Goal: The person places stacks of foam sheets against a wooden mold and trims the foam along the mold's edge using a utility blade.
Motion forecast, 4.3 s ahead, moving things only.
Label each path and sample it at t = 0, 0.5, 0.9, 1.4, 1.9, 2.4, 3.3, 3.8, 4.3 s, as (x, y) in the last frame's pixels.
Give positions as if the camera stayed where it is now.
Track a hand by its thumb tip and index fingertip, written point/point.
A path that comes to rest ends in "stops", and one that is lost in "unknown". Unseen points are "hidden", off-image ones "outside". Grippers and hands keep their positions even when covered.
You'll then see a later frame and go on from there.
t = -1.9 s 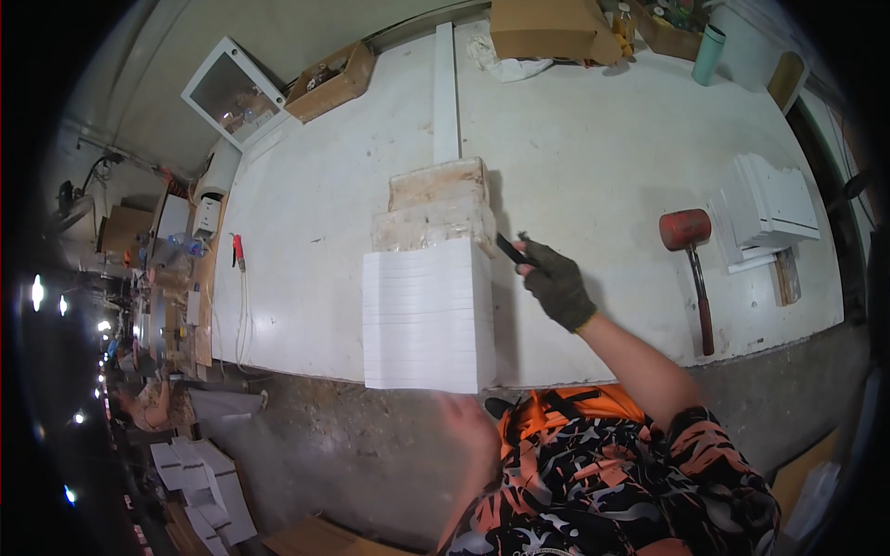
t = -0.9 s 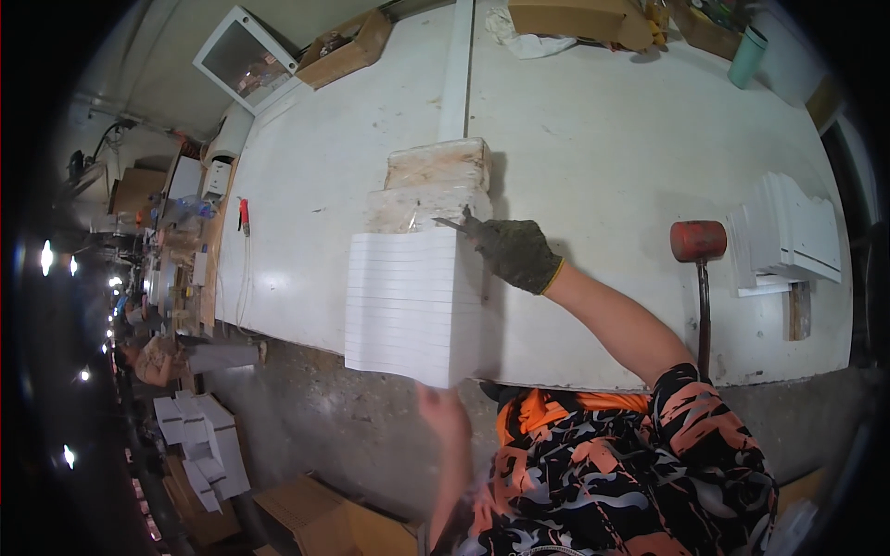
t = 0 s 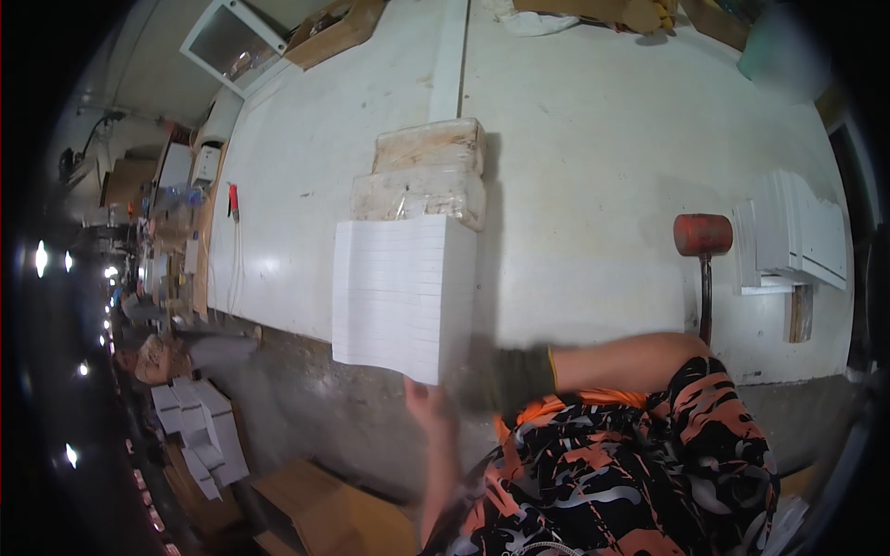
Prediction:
black utility blade: (444, 216) (442, 221) (355, 221) (356, 215) hidden hidden (339, 228) (375, 237) (401, 213)
left hand: (433, 369)/(419, 353) (446, 362)/(410, 335) (427, 356)/(424, 352) (437, 360)/(441, 345) (449, 365)/(442, 347) (442, 361)/(441, 347) (443, 366)/(441, 348) (450, 368)/(450, 352) (440, 364)/(450, 349)
right hand: (461, 368)/(439, 355) (474, 229)/(454, 213) (380, 223)/(367, 212) (374, 219)/(356, 213) (384, 371)/(382, 350) (396, 346)/(366, 320) (352, 242)/(343, 230) (389, 273)/(377, 247) (379, 385)/(384, 356)

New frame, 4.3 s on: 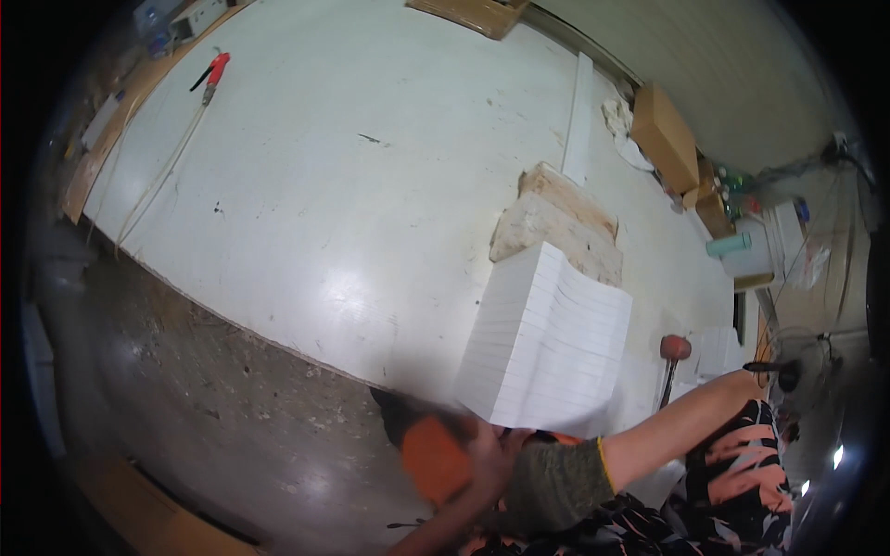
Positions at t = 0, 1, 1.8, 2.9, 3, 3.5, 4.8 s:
black utility blade: (603, 267) (684, 267) hidden (559, 243) hidden hidden (630, 350)
left hand: (524, 420)/(519, 404) (516, 421)/(502, 398) (532, 420)/(530, 403) (530, 419)/(516, 394) (529, 423)/(517, 398) (539, 407)/(535, 394) (533, 398)/(493, 378)
right hand: (511, 451)/(498, 413) (689, 292)/(698, 271) (555, 382)/(527, 360) (564, 304)/(550, 276) (549, 392)/(525, 361) (579, 359)/(553, 345) (621, 363)/(637, 348)

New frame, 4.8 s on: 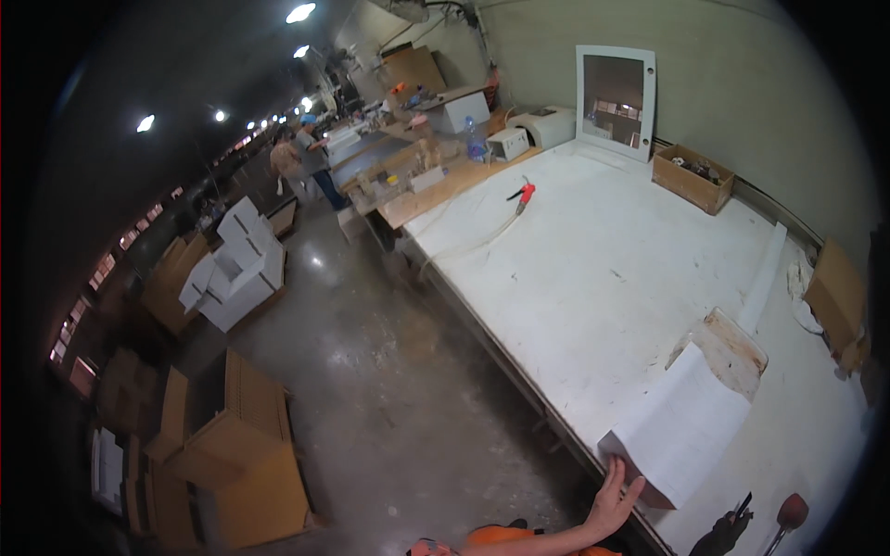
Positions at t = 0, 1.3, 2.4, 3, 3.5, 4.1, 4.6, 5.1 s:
black utility blade: (744, 505) (743, 496) (750, 496) (746, 500) (725, 479) (734, 416) (744, 414) (756, 421)
left hand: (640, 478)/(620, 459) (653, 491)/(624, 461) (649, 497)/(621, 465) (642, 487)/(607, 461) (636, 467)/(614, 437) (640, 495)/(622, 463) (653, 493)/(624, 468) (653, 484)/(618, 465)
right hand: (731, 516)/(751, 504) (736, 508)/(749, 499) (739, 504)/(745, 496) (736, 509)/(740, 500) (718, 499)/(726, 488) (732, 437)/(735, 423) (736, 435)/(744, 420) (746, 435)/(751, 423)

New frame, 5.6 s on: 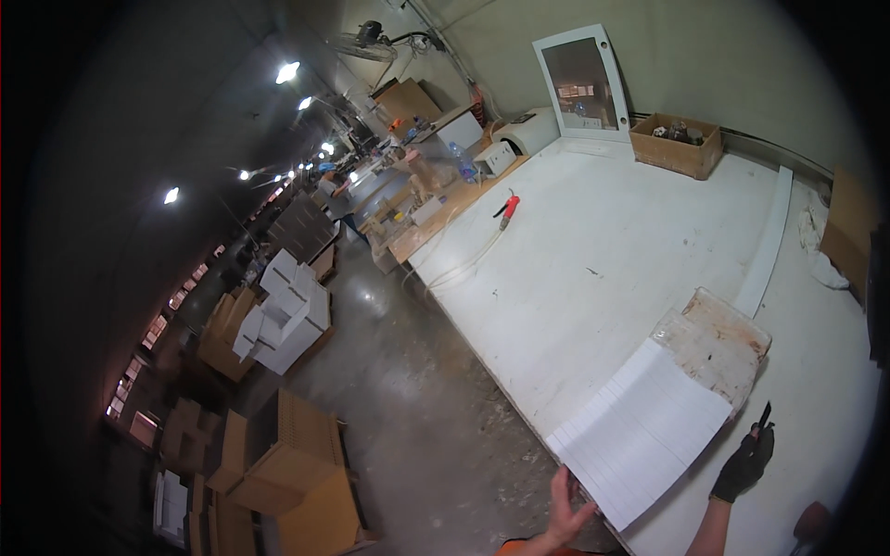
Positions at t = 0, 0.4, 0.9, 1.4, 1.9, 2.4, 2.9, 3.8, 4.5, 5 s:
black utility blade: (765, 417) (737, 434) (739, 470) (739, 470) (751, 468) (749, 471) (762, 476) (739, 462) (717, 387) (714, 376)
left hand: (600, 501)/(564, 464) (556, 458)/(560, 428) (587, 347)/(626, 348) (624, 369)/(638, 361) (537, 426)/(546, 420) (601, 522)/(593, 506) (627, 509)/(617, 494) (604, 492)/(608, 479) (585, 480)/(582, 463) (588, 473)/(581, 453)
right hand: (753, 434)/(761, 425) (731, 451)/(740, 444) (701, 464)/(726, 441) (708, 459)/(714, 426) (752, 477)/(765, 479) (753, 482)/(761, 476) (762, 491)/(770, 481) (732, 482)/(739, 468) (718, 415)/(728, 391) (719, 413)/(729, 394)

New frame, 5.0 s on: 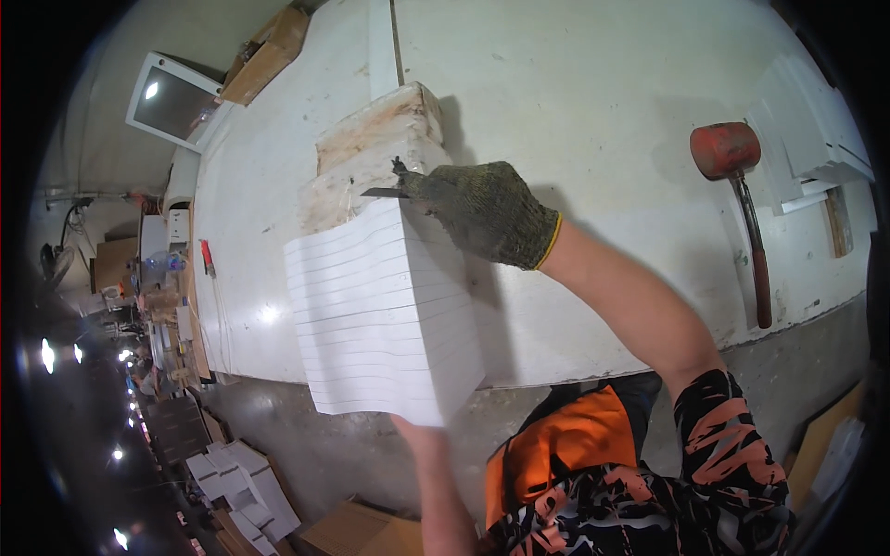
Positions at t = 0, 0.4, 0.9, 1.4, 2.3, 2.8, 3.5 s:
black utility blade: (385, 193) (387, 260) (387, 209) (408, 246) (420, 301) (427, 331) (395, 186)
right hand: (431, 211)/(413, 188) (440, 305)/(398, 264) (443, 258)/(424, 229) (451, 339)/(439, 315) (462, 369)/(440, 351) (460, 351)/(452, 323) (432, 220)/(418, 204)

